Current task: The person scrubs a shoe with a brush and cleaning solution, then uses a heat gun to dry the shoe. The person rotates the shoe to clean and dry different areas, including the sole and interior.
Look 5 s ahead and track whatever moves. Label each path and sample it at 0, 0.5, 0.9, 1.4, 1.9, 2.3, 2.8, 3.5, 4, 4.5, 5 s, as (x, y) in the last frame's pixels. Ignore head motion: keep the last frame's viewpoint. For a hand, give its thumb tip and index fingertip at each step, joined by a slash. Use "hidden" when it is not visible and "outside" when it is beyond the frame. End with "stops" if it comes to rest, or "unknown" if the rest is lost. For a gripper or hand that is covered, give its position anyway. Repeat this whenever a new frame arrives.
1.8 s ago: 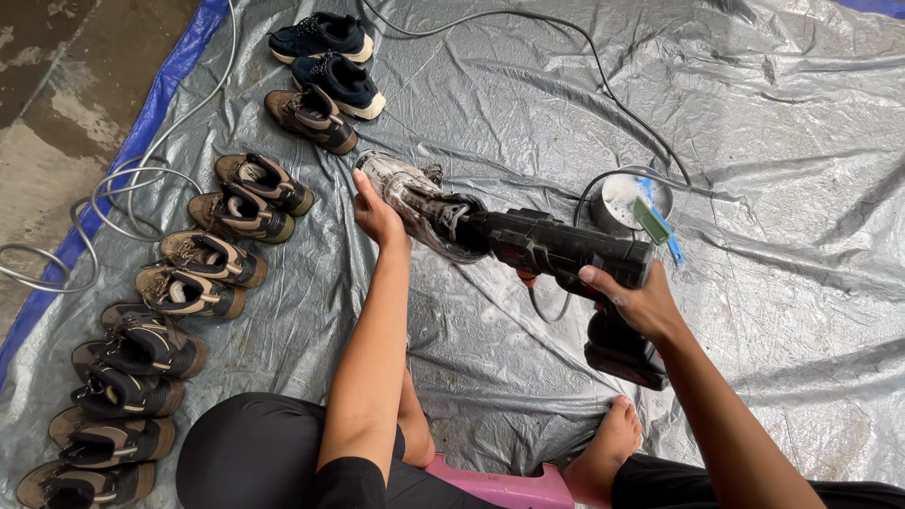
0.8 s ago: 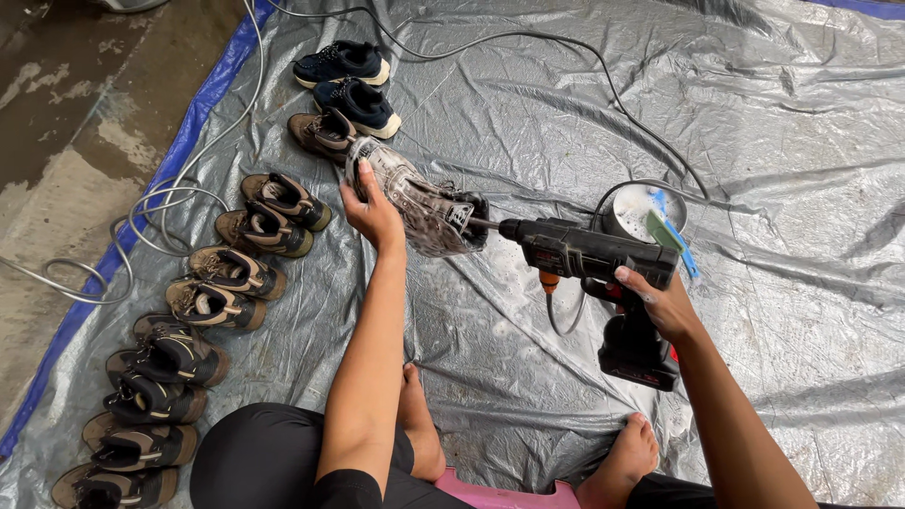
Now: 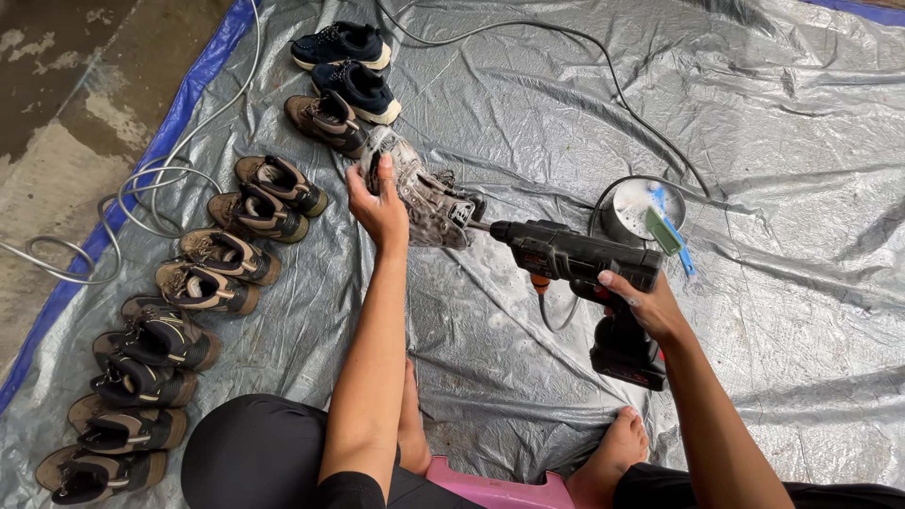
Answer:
brown hiking boot: (420, 198) (422, 204) (424, 200) (423, 201) (421, 197) (438, 211) (482, 236) (494, 230) (484, 218) (497, 217) (500, 211)
black cordless pressure washer gun: (587, 259) (599, 260) (605, 256) (604, 259) (646, 251) (666, 254) (665, 265) (657, 292) (625, 338) (616, 305) (618, 238)
left hand: (383, 155)/(373, 167) (371, 157)/(367, 172) (364, 154)/(364, 171) (372, 157)/(368, 173) (382, 159)/(372, 166) (409, 172)/(397, 169) (461, 198)/(448, 185) (485, 222)/(457, 219) (486, 230)/(491, 243) (500, 240)/(498, 255) (490, 230)/(480, 248)
right hand: (612, 270)/(617, 279) (614, 274)/(618, 281) (611, 273)/(613, 275) (623, 267)/(631, 273) (660, 270)/(667, 257) (685, 273)/(698, 284) (672, 301)/(700, 305) (648, 339)/(668, 339) (609, 376)/(616, 402) (597, 329)/(604, 353) (598, 242)/(610, 267)

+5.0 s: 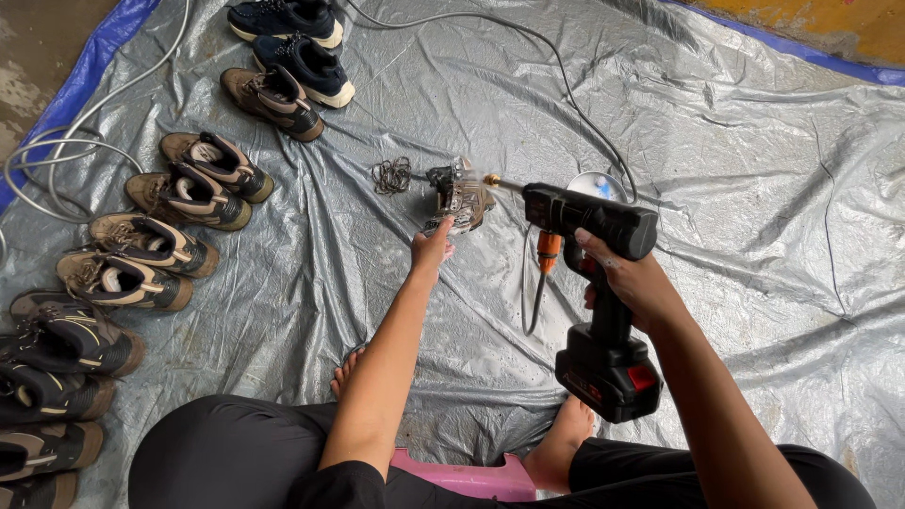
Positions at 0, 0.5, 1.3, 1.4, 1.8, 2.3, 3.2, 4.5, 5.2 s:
brown hiking boot: (461, 198) (466, 196) (470, 192) (470, 192) (464, 198) (469, 198) (451, 186) (470, 217) (478, 214)
black cordless pressure washer gun: (590, 223) (592, 226) (629, 226) (617, 230) (605, 229) (606, 228) (619, 237) (617, 268) (694, 229)
left hand: (452, 217)/(440, 235) (459, 210)/(437, 226) (458, 191)/(439, 173) (457, 192)/(439, 173) (449, 201)/(437, 172) (465, 214)/(445, 176) (461, 200)/(430, 182) (467, 197)/(457, 185) (472, 190)/(477, 171)
right hand: (572, 227)/(581, 251) (574, 244)/(595, 270) (618, 257)/(645, 279) (612, 265)/(644, 277) (637, 272)/(650, 254) (631, 271)/(646, 254) (643, 279)/(654, 261) (641, 306)/(656, 292) (732, 283)/(745, 253)

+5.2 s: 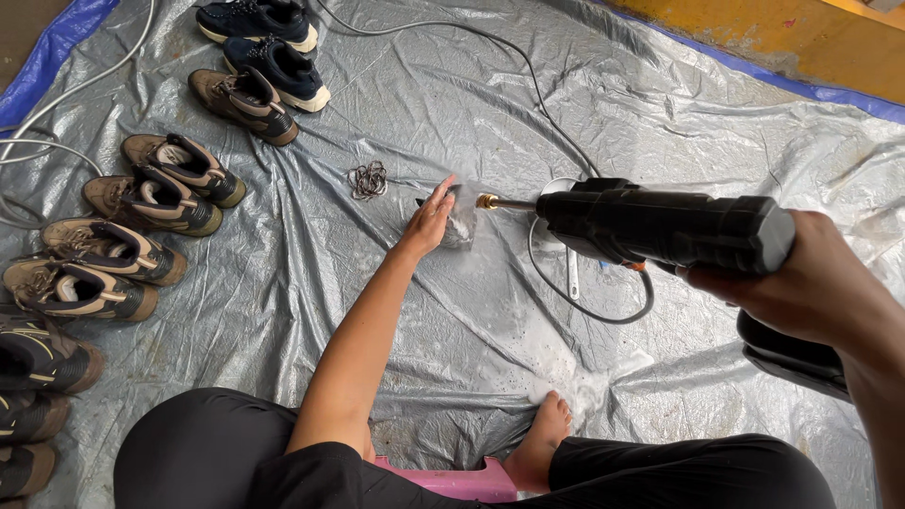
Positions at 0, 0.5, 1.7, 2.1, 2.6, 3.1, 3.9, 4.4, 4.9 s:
brown hiking boot: (457, 218) (456, 218) (452, 219) (454, 217) (431, 208) (431, 243) (441, 228) (440, 256) (448, 255)
black cordless pressure washer gun: (662, 229) (622, 243) (637, 224) (636, 231) (615, 259) (630, 278) (618, 283) (616, 302) (618, 308)
left hand: (451, 194)/(455, 176) (449, 196)/(455, 177) (435, 195)/(444, 181) (437, 197)/(439, 183) (404, 193)/(411, 214) (394, 269)/(400, 264) (453, 258)/(397, 220) (445, 236)/(402, 225) (437, 239)/(412, 234)
right hand: (696, 279)/(707, 251) (652, 285)/(671, 269) (669, 271)/(681, 248) (667, 279)/(676, 260) (645, 301)/(656, 283) (658, 323)/(675, 315) (646, 327)/(670, 319) (650, 348)/(657, 333) (653, 353)/(669, 343)

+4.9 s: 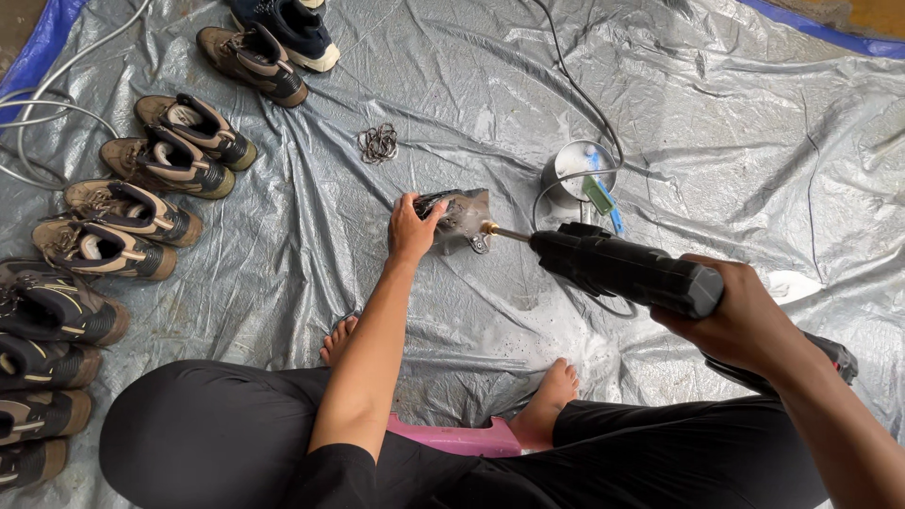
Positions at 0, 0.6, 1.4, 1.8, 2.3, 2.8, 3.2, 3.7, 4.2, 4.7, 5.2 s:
brown hiking boot: (455, 218) (459, 219) (453, 210) (453, 208) (461, 206) (463, 209) (460, 211) (462, 206) (455, 193) (449, 208) (442, 215)
black cordless pressure washer gun: (625, 269) (619, 272) (599, 272) (590, 277) (588, 277) (601, 282) (595, 291) (597, 292) (606, 298) (586, 295) (581, 289)
left hand: (443, 201)/(418, 196) (425, 217)/(416, 217) (415, 216)/(412, 228) (417, 212)/(419, 232) (430, 204)/(430, 231) (434, 200)/(433, 224) (425, 215)/(415, 211) (442, 217)/(425, 204) (433, 218)/(438, 241) (420, 227)/(429, 256) (442, 262)/(396, 231)
right hand: (659, 315)/(677, 304) (653, 314)/(661, 301) (635, 313)/(639, 305) (628, 317)/(633, 310) (622, 320)/(620, 304) (636, 328)/(649, 323) (630, 338)/(646, 333) (629, 342)/(650, 336) (637, 346)/(651, 339) (620, 340)/(624, 333) (623, 330)/(623, 323)

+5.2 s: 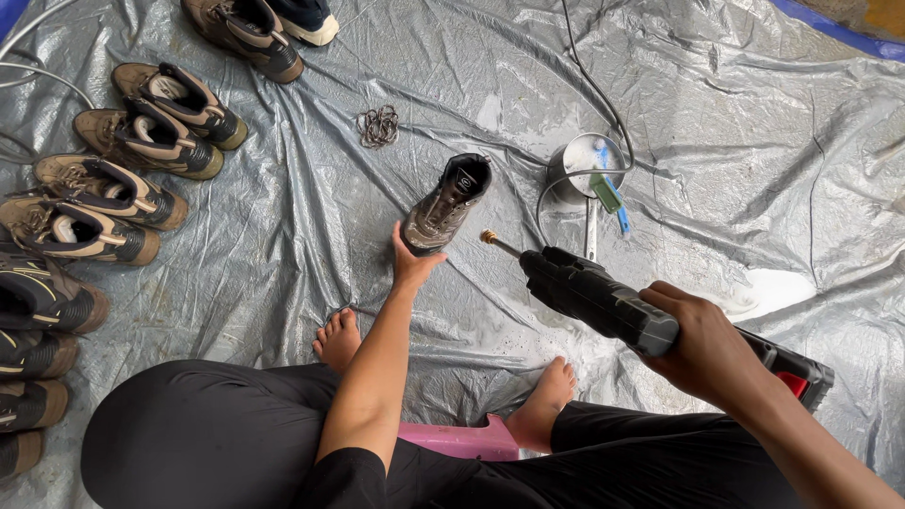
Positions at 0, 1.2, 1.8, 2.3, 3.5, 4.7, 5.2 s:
brown hiking boot: (445, 206) (421, 193) (434, 190) (437, 183) (440, 191) (442, 192) (450, 218)
black cordless pressure washer gun: (598, 297) (624, 208) (669, 204) (660, 216) (654, 226) (657, 260) (667, 278)
left hand: (445, 256)/(396, 221) (406, 162)/(375, 169) (384, 199)/(402, 216) (389, 193)/(404, 206) (430, 158)/(418, 183) (432, 174)/(442, 167) (440, 199)/(421, 181)
right hand: (642, 342)/(642, 336) (639, 244)/(649, 231) (680, 204)/(678, 233) (681, 210)/(671, 250) (661, 250)/(673, 243) (665, 297)/(682, 290) (681, 324)/(716, 326)

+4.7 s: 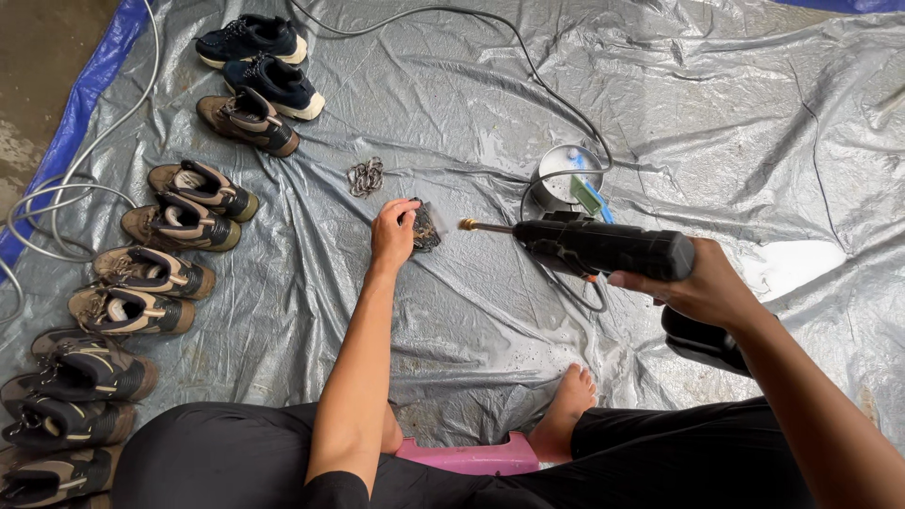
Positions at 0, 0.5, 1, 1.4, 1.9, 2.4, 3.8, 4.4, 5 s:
brown hiking boot: (421, 226) (432, 247) (437, 236) (437, 239) (435, 237) (434, 239) (441, 234) (440, 236) (448, 250)
black cordless pressure washer gun: (605, 250) (618, 266) (619, 263) (619, 263) (591, 260) (579, 253) (588, 262) (593, 272) (594, 267)
left hand: (409, 211)/(418, 204) (417, 233)/(401, 220) (433, 228)/(416, 199) (433, 232)/(408, 197) (432, 231)/(407, 197) (428, 230)/(399, 197) (423, 199)/(407, 211) (423, 199)/(404, 213) (410, 218)/(409, 245)
right hand: (617, 283)/(636, 275) (639, 306)/(672, 302) (636, 309)/(674, 297) (635, 310)/(675, 305) (601, 298)/(640, 301) (587, 286)/(614, 286) (606, 303)/(647, 301) (610, 309)/(656, 309) (610, 304)/(647, 303)

